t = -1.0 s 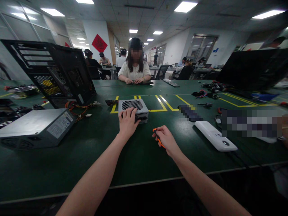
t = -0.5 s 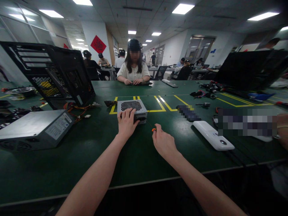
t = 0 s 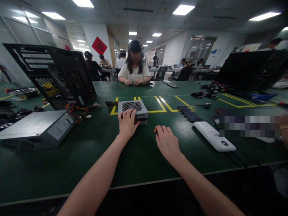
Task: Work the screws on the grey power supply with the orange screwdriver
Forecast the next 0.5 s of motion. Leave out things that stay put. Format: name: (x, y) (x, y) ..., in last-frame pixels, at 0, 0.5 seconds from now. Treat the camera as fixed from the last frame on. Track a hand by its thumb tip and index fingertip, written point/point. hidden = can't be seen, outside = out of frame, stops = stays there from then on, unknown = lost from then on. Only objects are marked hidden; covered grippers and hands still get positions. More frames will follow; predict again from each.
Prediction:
orange and black screwdriver: (156, 131) (152, 111)
left hand: (138, 121)/(137, 110) (143, 124)/(142, 124)
right hand: (158, 134)/(156, 130) (147, 104)/(147, 106)

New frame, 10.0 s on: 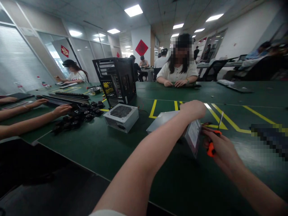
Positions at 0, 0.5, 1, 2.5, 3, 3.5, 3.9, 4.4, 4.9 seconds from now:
orange and black screwdriver: (213, 143) (221, 144) (207, 127) hidden hidden (209, 138) (212, 138) stops
grey power supply with honeycomb top grille: (122, 117) (122, 117) hidden (116, 116) (116, 116) (116, 116) (116, 116) (116, 116) (113, 119)
grey power supply with plain top and coloured wires: (176, 131) (181, 129) (181, 129) (184, 132) (182, 131) stops
right hand: (202, 130)/(203, 129) (212, 129)/(208, 128) (196, 117)/(195, 117) (203, 119)/(197, 123) (204, 119)/(199, 125) (205, 120)/(200, 125) (208, 122)/(203, 127) stops

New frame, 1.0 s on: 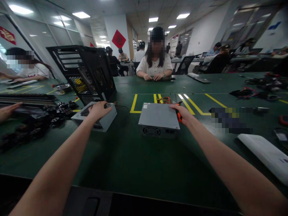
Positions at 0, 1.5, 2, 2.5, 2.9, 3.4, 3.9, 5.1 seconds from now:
orange and black screwdriver: (179, 115) hidden hidden (180, 124) (183, 124) (184, 124) (183, 124) (184, 109)
right hand: (170, 107)/(169, 107) (175, 108)/(171, 113) (176, 108)/(173, 113) (177, 109)/(173, 113) (179, 110)/(176, 115) (179, 111)/(176, 115) (178, 112)/(176, 115) (176, 102)/(175, 102)

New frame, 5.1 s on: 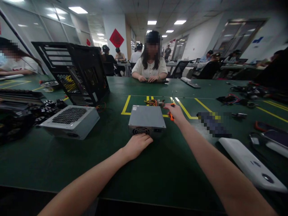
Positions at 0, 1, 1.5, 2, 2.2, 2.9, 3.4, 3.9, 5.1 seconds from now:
orange and black screwdriver: (172, 113) (167, 140) (176, 143) (282, 198) (192, 141) (181, 136) (169, 184) (164, 181) (161, 181)
grey power supply with honeycomb top grille: (72, 121) (66, 118) stops
left hand: (149, 143)/(152, 143) (87, 116)/(88, 107) (117, 133)/(118, 119) (101, 138)/(103, 126) (138, 135)/(142, 131) (143, 143)/(143, 142) (141, 143)/(142, 142) (144, 133)/(145, 129) (152, 136)/(153, 132)
right hand: (165, 105)/(165, 105) (162, 125)/(161, 126) (173, 132)/(172, 129) (244, 159)/(239, 149) (186, 133)/(185, 127) (175, 134)/(178, 130) (167, 172)/(165, 164) (159, 171)/(160, 165) (160, 169)/(156, 165)

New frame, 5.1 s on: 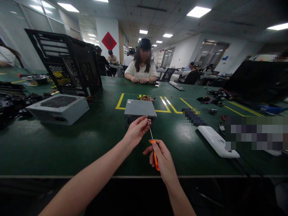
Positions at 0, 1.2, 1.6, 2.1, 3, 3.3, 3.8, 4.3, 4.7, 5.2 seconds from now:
orange and black screwdriver: (155, 152) (150, 146) (150, 144) (151, 142) (152, 141) (149, 146) (152, 144) stops
left hand: (147, 120)/(147, 117) (145, 123)/(148, 122) (148, 125)/(151, 124) (148, 124)/(150, 123) (150, 125)/(153, 124) (154, 126)/(157, 131) (155, 127)/(157, 132) (154, 127)/(156, 132) (146, 120)/(146, 127) (140, 117)/(145, 114)
right hand: (154, 142)/(150, 143) (148, 138)/(149, 139) (150, 135)/(146, 135) (152, 145)/(152, 139) (149, 143)/(151, 136) (148, 144)/(147, 141) (147, 144)/(148, 138) (148, 144)/(149, 139) (149, 145)/(150, 140) (149, 145)/(148, 142)

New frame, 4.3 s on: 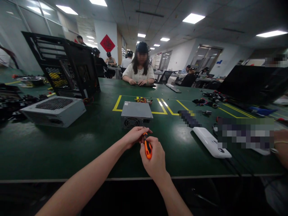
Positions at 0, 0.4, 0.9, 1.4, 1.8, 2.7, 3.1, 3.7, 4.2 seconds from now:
left hand: (150, 129)/(152, 133) (142, 122)/(142, 129) (136, 119)/(141, 116) (136, 119)/(140, 117) (138, 121)/(140, 116) stops

